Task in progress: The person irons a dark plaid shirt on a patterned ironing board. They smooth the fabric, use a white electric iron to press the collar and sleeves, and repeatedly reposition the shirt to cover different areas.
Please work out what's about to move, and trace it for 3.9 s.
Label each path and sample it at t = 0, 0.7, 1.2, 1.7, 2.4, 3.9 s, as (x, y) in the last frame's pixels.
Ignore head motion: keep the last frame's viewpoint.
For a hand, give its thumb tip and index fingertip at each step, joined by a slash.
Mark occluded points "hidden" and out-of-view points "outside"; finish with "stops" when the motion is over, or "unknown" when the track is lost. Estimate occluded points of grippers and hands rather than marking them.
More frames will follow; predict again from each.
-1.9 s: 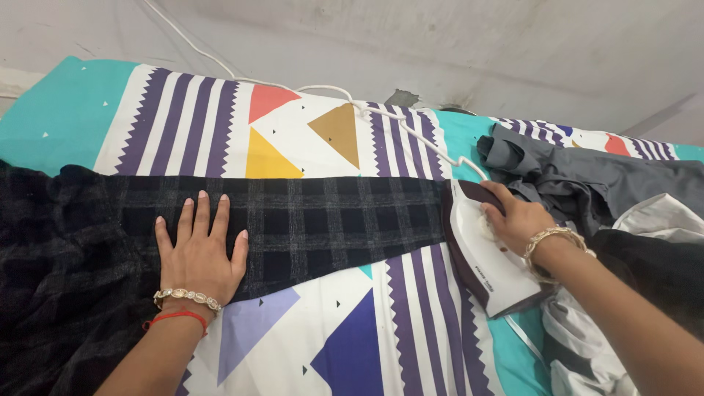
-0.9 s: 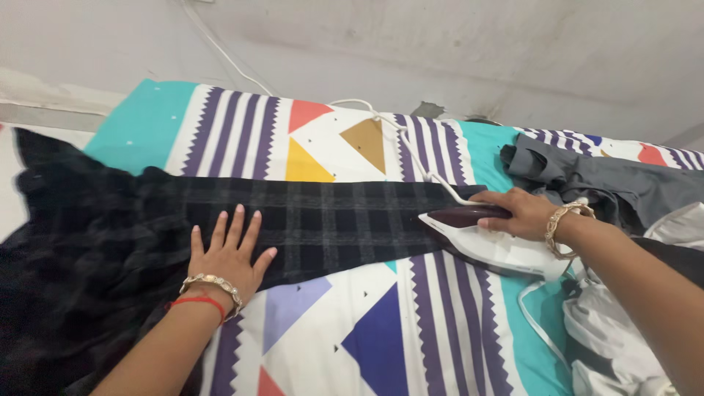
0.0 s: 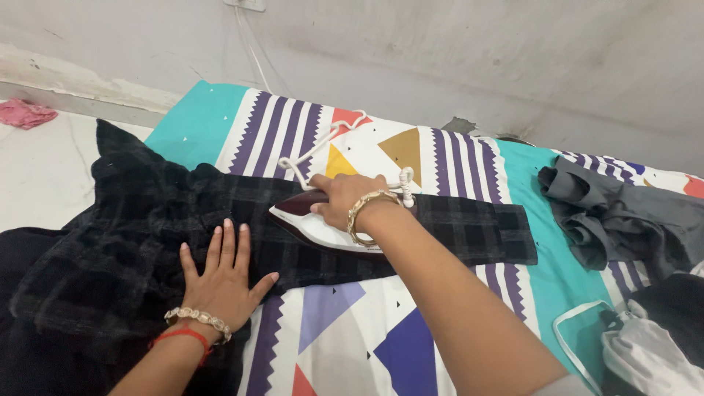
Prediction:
white and maroon electric iron: (336, 222) (427, 219) (312, 199) (322, 212) (309, 235) (266, 211)
left hand: (274, 272)/(246, 223) (278, 270)/(258, 227) (279, 270)/(258, 228) (275, 270)/(255, 229) (233, 248)/(208, 207) (218, 245)/(202, 210)
right hand: (316, 206)/(317, 188) (408, 208)/(408, 189) (289, 183)/(293, 163) (291, 194)/(295, 175) (277, 213)/(276, 179) (230, 175)/(232, 155)

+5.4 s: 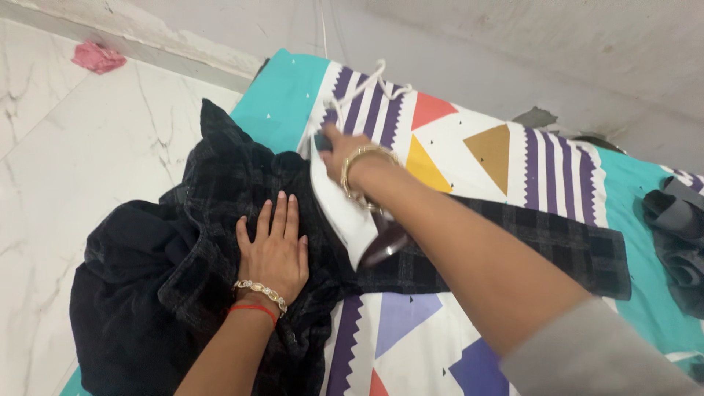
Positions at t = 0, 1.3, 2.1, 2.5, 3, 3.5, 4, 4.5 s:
white and maroon electric iron: (354, 200) (362, 218) (479, 310) (429, 245) (409, 219) (527, 320) (470, 234) (480, 235)
left hand: (303, 238)/(291, 198) (305, 238)/(284, 197) (329, 222)/(305, 181) (357, 244)/(344, 200) (355, 245)/(341, 201) (360, 238)/(340, 203) (386, 234)/(376, 196) (384, 234)/(375, 196)
right hand: (324, 151)/(328, 129) (327, 177)/(323, 154) (445, 271)/(433, 236) (397, 206)/(392, 178) (383, 176)/(380, 152) (498, 279)/(487, 243) (440, 193)/(435, 169) (454, 194)/(449, 169)

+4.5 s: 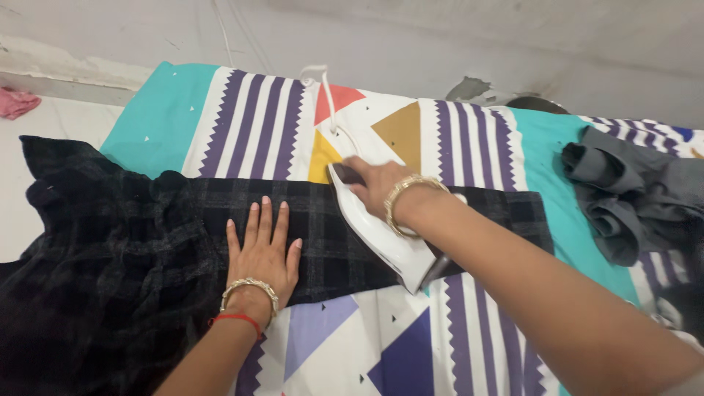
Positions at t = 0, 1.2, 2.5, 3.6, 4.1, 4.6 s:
white and maroon electric iron: (389, 225) (426, 208) (507, 205) (562, 209) (584, 250) (517, 238)
left hand: (296, 242)/(282, 204) (363, 236)/(351, 198) (364, 234)/(354, 195) (368, 234)/(356, 198) (359, 245)/(353, 206) (272, 295)/(267, 250)
right hand: (352, 188)/(349, 162) (400, 163)/(403, 140) (491, 157)/(497, 136) (548, 160)/(552, 139) (557, 213)/(557, 181) (485, 235)/(475, 198)

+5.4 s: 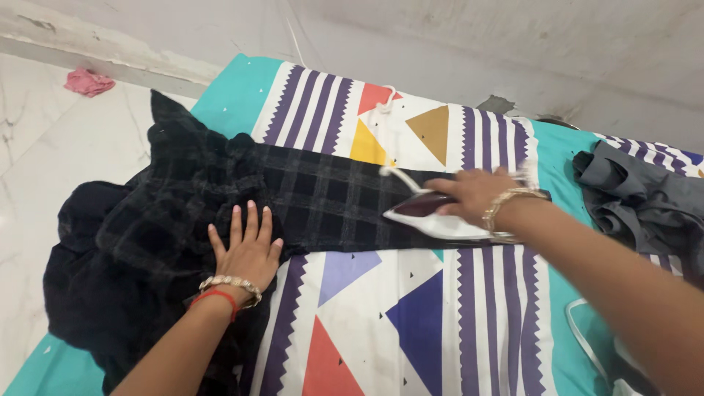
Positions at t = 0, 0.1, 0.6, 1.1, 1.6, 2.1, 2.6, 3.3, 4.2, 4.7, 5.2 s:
white and maroon electric iron: (454, 215) (483, 219) (381, 232) (444, 238) (385, 245) (415, 244) (410, 236) (429, 236) (326, 201) (337, 251) (292, 198)
left hand: (278, 239)/(264, 208) (278, 241)/(264, 209) (277, 246)/(261, 211) (268, 272)/(263, 214) (262, 282)/(262, 211) (261, 283)/(262, 211) (263, 280)/(261, 209) (264, 281)/(263, 207) (267, 277)/(261, 209) (246, 193)/(237, 156) (238, 198)/(218, 161)
right hand: (436, 213)/(431, 187) (464, 218)/(456, 193) (359, 222)/(356, 198) (429, 235)/(420, 210) (368, 244)/(358, 220) (399, 241)/(393, 211) (392, 230)/(387, 203) (407, 224)/(409, 195) (290, 163)/(312, 148) (305, 214)/(306, 187) (258, 160)/(264, 146)

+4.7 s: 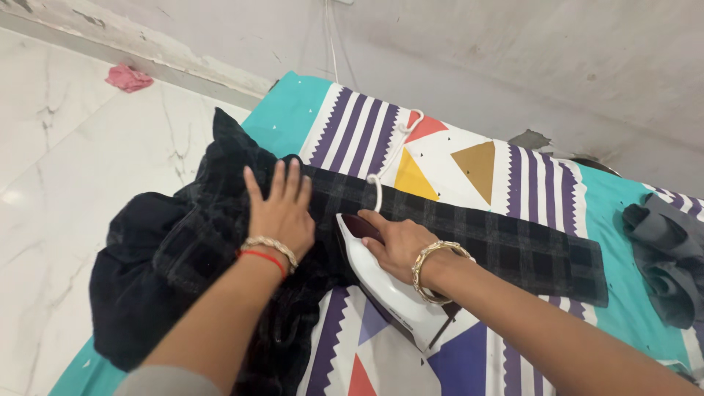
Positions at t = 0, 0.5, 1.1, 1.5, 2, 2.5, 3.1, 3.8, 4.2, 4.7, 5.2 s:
white and maroon electric iron: (396, 282) (349, 221) (373, 274) (355, 233) (342, 194) (360, 244) (341, 194) (435, 291) (398, 225) (405, 209) (488, 302)
left hand: (307, 212)/(301, 174) (294, 214)/(278, 175) (286, 211)/(271, 175) (288, 209)/(271, 174) (293, 210)/(277, 175) (293, 212)/(277, 177) (296, 211)/(280, 175) (325, 216)/(316, 180) (338, 224)/(332, 190) (339, 224)/(333, 189) (376, 219)/(361, 186)
right hand: (368, 240)/(367, 212) (322, 181)/(325, 166) (349, 235)/(354, 207) (327, 194)/(336, 172) (315, 156)/(321, 138) (333, 208)/(335, 182) (316, 158)/(323, 143) (410, 253)/(411, 224) (377, 183)/(385, 168) (381, 167)/(389, 149) (467, 260)/(468, 233)

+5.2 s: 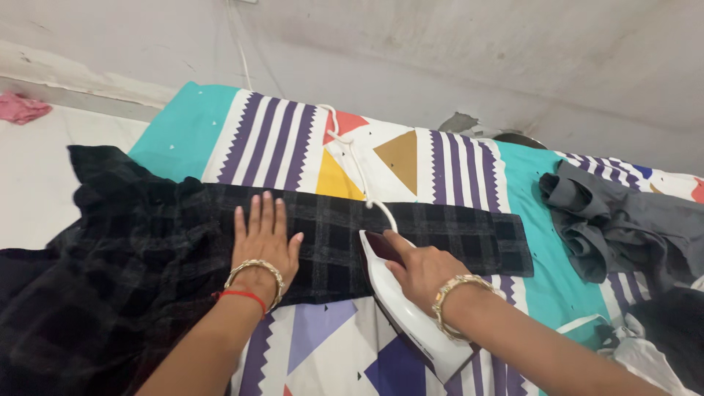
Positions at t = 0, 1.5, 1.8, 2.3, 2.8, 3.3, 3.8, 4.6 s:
white and maroon electric iron: (418, 303) (465, 271) (449, 216) (488, 248) (521, 270) (525, 229) (563, 279) (405, 98)
left hand: (299, 233)/(279, 199) (372, 231)/(361, 194) (375, 233)/(369, 195) (378, 231)/(372, 195) (377, 233)/(370, 197) (377, 232)/(370, 197) (365, 239)/(364, 201) (325, 244)/(318, 203)
right hand: (391, 264)/(392, 233) (446, 229)/(453, 204) (433, 173)/(443, 153) (472, 203)/(483, 182) (508, 228)/(518, 204) (513, 184)/(524, 168) (554, 236)/(563, 213) (409, 106)/(412, 96)

